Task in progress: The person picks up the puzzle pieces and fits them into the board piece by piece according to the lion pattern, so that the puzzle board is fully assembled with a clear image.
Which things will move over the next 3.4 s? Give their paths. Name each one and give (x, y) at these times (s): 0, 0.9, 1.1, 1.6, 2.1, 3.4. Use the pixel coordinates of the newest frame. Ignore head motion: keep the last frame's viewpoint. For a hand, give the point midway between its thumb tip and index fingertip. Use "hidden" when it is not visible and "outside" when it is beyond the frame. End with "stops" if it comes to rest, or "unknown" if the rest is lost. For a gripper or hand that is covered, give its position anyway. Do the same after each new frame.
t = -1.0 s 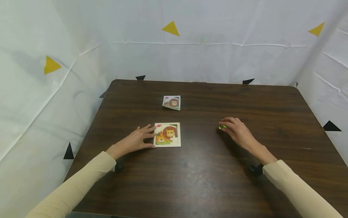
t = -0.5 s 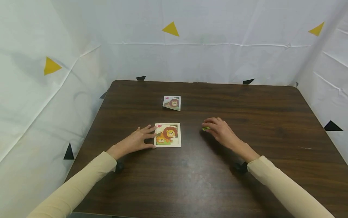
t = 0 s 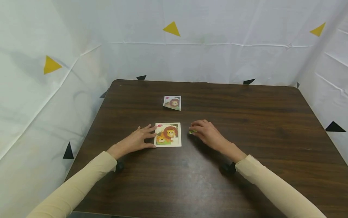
small green puzzle piece: (192, 132) (174, 139) (174, 140) (173, 141) (173, 141) hidden
right hand: (192, 132) (175, 141) (175, 141) (174, 142) (173, 142) (176, 145)

